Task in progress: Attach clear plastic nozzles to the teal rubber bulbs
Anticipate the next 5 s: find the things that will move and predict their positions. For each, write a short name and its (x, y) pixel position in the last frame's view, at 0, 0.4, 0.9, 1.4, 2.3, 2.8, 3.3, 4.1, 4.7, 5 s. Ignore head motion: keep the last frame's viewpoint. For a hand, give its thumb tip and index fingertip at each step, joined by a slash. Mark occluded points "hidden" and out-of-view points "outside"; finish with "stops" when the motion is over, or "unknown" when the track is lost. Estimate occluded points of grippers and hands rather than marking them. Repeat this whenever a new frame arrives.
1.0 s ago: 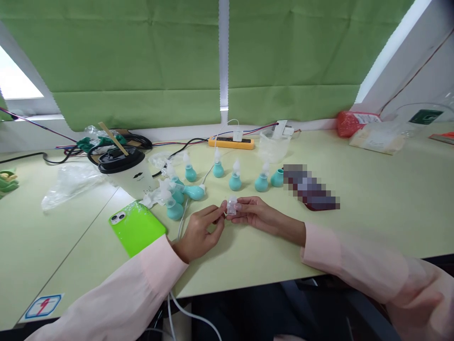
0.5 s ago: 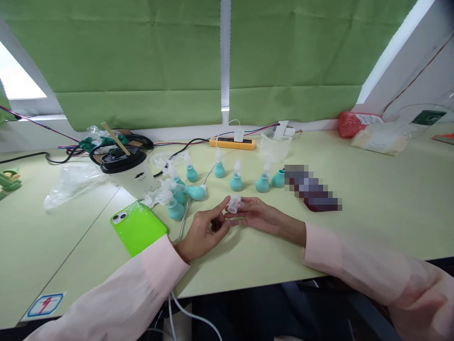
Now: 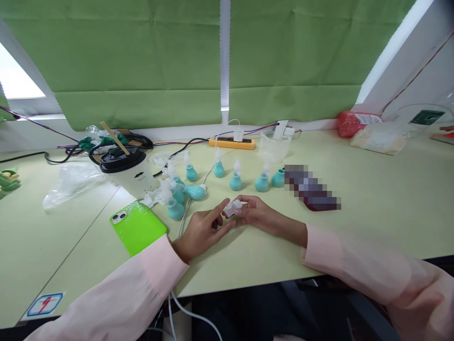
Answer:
clear plastic nozzle base: (233, 207) (227, 212) (224, 209) (222, 203) (227, 206) (228, 208) (228, 209) (231, 208) (238, 199) (238, 197)
teal rubber bulb: (278, 178) (278, 178) (280, 178) (252, 207) (248, 209) (249, 211) (248, 208) (250, 208) (256, 208) (257, 207)
clear plastic nozzle tip: (204, 189) (204, 189) (204, 189) (204, 189) (204, 189) (204, 189) (204, 189) hidden hidden (223, 193)
left hand: (229, 223)/(232, 201) (228, 219)/(227, 210) (227, 215)/(226, 205) (220, 205)/(219, 196) (224, 206)/(223, 204) (224, 214)/(224, 203) (225, 218)/(225, 209) (217, 206)/(223, 192) (201, 193)/(210, 195) (223, 194)/(225, 192)
right hand: (236, 212)/(234, 208) (257, 189)/(266, 192) (279, 174)/(289, 176) (247, 213)/(250, 201) (237, 218)/(242, 205) (237, 221)/(242, 206) (237, 216)/(242, 209) (240, 213)/(240, 207) (246, 204)/(246, 204) (246, 198)/(248, 202)

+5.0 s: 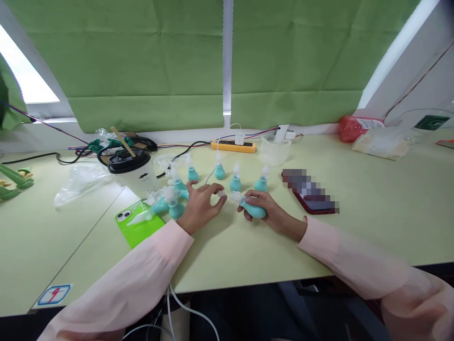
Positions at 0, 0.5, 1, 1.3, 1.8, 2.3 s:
teal rubber bulb: (254, 208) (251, 208) (250, 214) (251, 212) (243, 216) (243, 217)
left hand: (223, 195)/(224, 193) (224, 199)/(224, 199) (225, 201)/(226, 203) (226, 199)/(226, 201) (222, 194)/(220, 201) (224, 198)/(218, 200)
right hand: (244, 200)/(246, 204) (239, 210)/(240, 204) (241, 216)/(238, 205) (239, 213)/(240, 204) (233, 206)/(239, 210) (233, 209)/(239, 212)

